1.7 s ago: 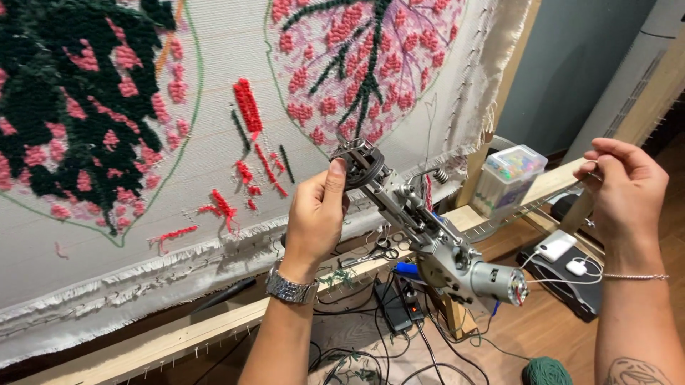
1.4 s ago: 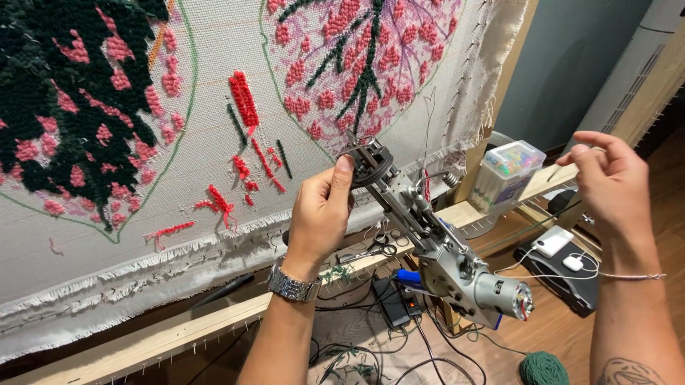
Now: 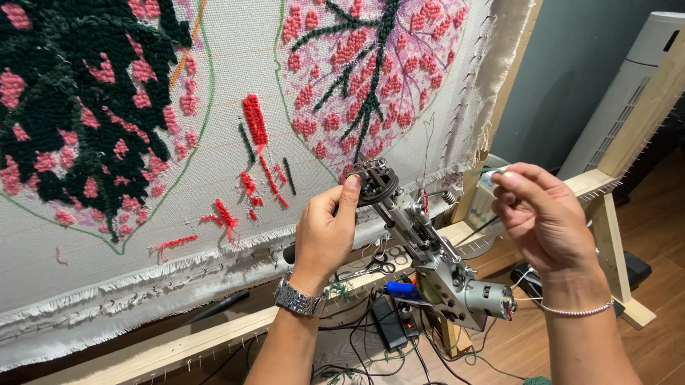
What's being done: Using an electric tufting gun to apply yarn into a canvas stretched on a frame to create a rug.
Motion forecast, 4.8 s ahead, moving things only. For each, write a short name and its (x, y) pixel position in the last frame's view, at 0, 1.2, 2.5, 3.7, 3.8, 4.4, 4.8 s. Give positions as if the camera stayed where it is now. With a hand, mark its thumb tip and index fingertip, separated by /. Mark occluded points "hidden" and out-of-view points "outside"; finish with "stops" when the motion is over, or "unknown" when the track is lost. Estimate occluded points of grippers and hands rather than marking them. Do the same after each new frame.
silver and blue tufting gun: (433, 257) (431, 248) (433, 235) (439, 252) (438, 252) (436, 269) (430, 264)
dark green yarn strand: (484, 226) (500, 216) (476, 191) (463, 224) (462, 225) (437, 190) (430, 187)
left hand: (354, 179)/(356, 213) (349, 177)/(350, 213) (341, 174)/(338, 216) (370, 179)/(368, 213) (372, 180)/(367, 212) (372, 182)/(365, 219) (374, 185)/(362, 222)
right hand: (509, 178)/(504, 168) (516, 179)/(519, 169) (483, 196)/(485, 180) (450, 203)/(446, 185) (450, 198)/(446, 187) (426, 162)/(414, 156) (417, 157)/(406, 135)

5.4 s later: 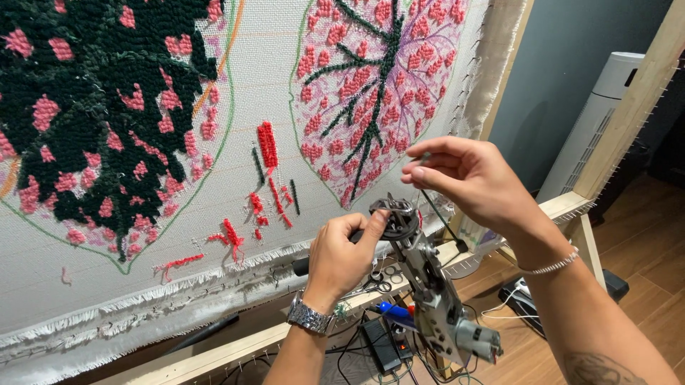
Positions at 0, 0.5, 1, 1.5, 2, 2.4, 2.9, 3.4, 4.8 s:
silver and blue tufting gun: (431, 291) (424, 309) (429, 319) (430, 319) (426, 318) (425, 316) (424, 316) (425, 315) (422, 305)
dark green yarn strand: (433, 209) (401, 207) (401, 209) (384, 221) (450, 274) (451, 274) (453, 279) (455, 281) (445, 262)
wire yarn threader with tassel: hidden hidden hidden hidden (418, 193) (421, 187) (416, 192) (405, 196) (341, 193)
left hand: (385, 213)/(369, 247) (403, 228)/(389, 207) (418, 236)/(384, 213) (421, 239)/(401, 235) (411, 233)/(390, 229) (407, 233)/(388, 234) (406, 235)/(390, 235) (408, 235)/(390, 232) (394, 222)/(378, 224)
right hand: (419, 172)/(410, 154) (379, 173)/(366, 172) (366, 178)/(354, 174) (362, 187)/(351, 183) (421, 163)/(430, 160) (424, 148)/(428, 149) (425, 216)/(413, 205) (423, 217)/(414, 213) (433, 232)/(427, 190)

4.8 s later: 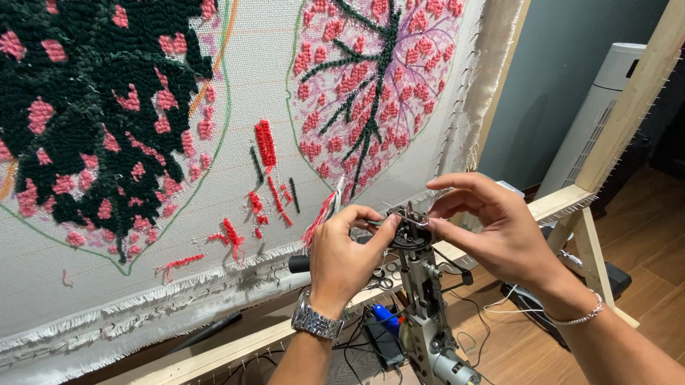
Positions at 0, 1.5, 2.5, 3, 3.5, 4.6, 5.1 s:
silver and blue tufting gun: (424, 304) (422, 302) (423, 304) (425, 308) (424, 311) (427, 317) (429, 318)
dark green yarn strand: (447, 260) (437, 241) (446, 261) (420, 206) (491, 155) (459, 276) (461, 278)
wire yarn threader with tassel: (340, 190) (373, 195) (362, 169) (373, 147) (592, 80) (460, 153) (408, 163)
left hand: (395, 219)/(379, 222) (391, 217)/(374, 220) (396, 222)/(379, 221) (403, 227)/(374, 188) (402, 226)/(381, 195) (410, 235)/(398, 220) (410, 235)/(401, 219)
right hand: (434, 229)/(428, 186) (443, 239)/(438, 242) (428, 204)/(407, 197) (405, 174)/(404, 187) (564, 89)/(558, 99) (419, 194)/(413, 189) (419, 206)/(399, 191)

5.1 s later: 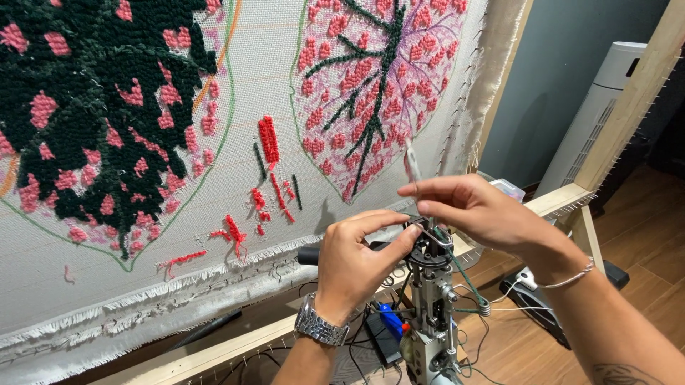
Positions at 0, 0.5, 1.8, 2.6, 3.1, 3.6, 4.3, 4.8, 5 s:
silver and blue tufting gun: (432, 317) (421, 309) (422, 304) (420, 263) (423, 239) (455, 197) (477, 184) (517, 160) (533, 145)
dark green yarn strand: (464, 276) (447, 264) (445, 257) (395, 205) (348, 181) (319, 151) (335, 144) (411, 224) (417, 221)
wire yarn threader with tassel: (411, 160) (459, 177) (459, 175) (461, 196) stops
left hand: (414, 233)/(405, 218) (398, 223)/(387, 211) (392, 218)/(378, 206) (334, 197)/(342, 198) (299, 191)/(321, 206) (287, 188)/(323, 205) (371, 229)/(376, 201) (388, 254)/(405, 272) (408, 280)/(396, 289)
right hand: (422, 204)/(402, 189) (492, 195)/(479, 196) (483, 119)/(486, 117) (543, 281)/(457, 245) (510, 323)/(464, 252) (514, 242)/(481, 226) (558, 206)/(507, 208) (609, 197)/(540, 197) (627, 191)/(552, 201)

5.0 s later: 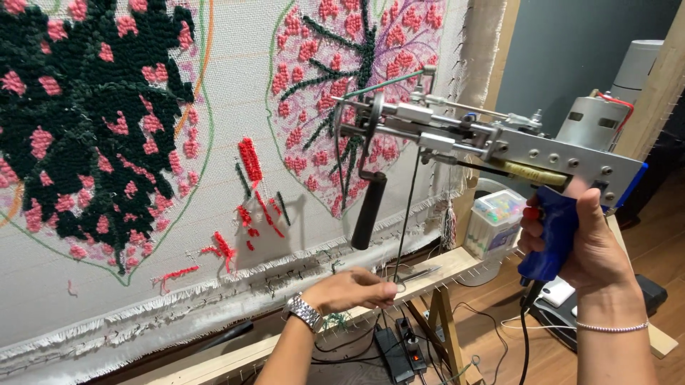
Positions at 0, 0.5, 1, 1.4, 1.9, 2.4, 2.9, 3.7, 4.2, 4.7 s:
silver and blue tufting gun: (508, 152) (541, 144) (543, 148) (500, 166) (498, 165) (517, 156) (516, 160) (479, 188) (476, 186) (462, 199)
dark green yarn strand: (405, 230) (401, 221) (450, 221) (419, 230) (411, 235) (417, 229) (420, 231) (394, 244) (394, 245) (376, 249)
left hand: (391, 288)/(388, 297) (390, 305)/(346, 307) (403, 297)/(385, 274) (415, 285)/(412, 235) (409, 291)/(415, 292) (411, 295)/(415, 297) (397, 270)/(411, 253) (371, 229)/(374, 258) (375, 230)/(374, 253) (362, 229)/(368, 252)
right hand: (600, 196)/(534, 207) (630, 196)/(561, 203) (640, 199)/(570, 211) (596, 203)/(542, 205) (588, 202)/(533, 205) (613, 199)/(546, 214) (613, 201)/(551, 201) (579, 225)/(525, 213) (572, 227)/(516, 222) (538, 254)/(508, 235)

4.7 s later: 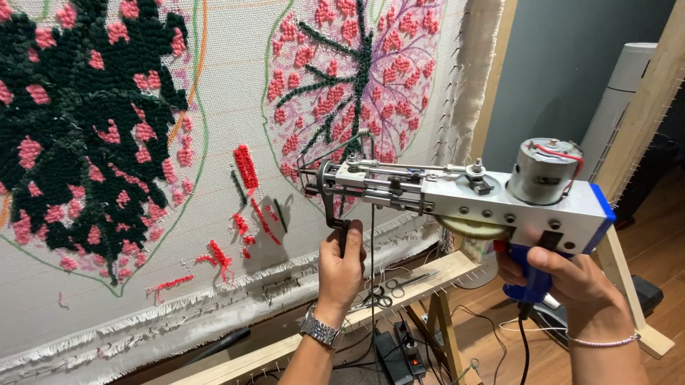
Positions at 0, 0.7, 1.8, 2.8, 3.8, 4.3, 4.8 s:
silver and blue tufting gun: (458, 200) (494, 188) (499, 160) (430, 164) (447, 155) (455, 153) (461, 140)
dark green yarn strand: (372, 251) (399, 242) (405, 229) (367, 216) (400, 215) (411, 213) (386, 200)
left hand: (358, 231)/(364, 254) (367, 213)/(367, 241) (359, 188)/(361, 217) (311, 158)/(299, 191) (319, 153)/(306, 183) (323, 149)/(310, 178) (330, 140)/(316, 168)
right hand: (534, 254)/(503, 235) (573, 283)/(533, 258) (577, 275)/(538, 254) (434, 251)/(425, 253) (462, 251)/(440, 232) (469, 248)/(448, 228) (471, 235)/(451, 221)

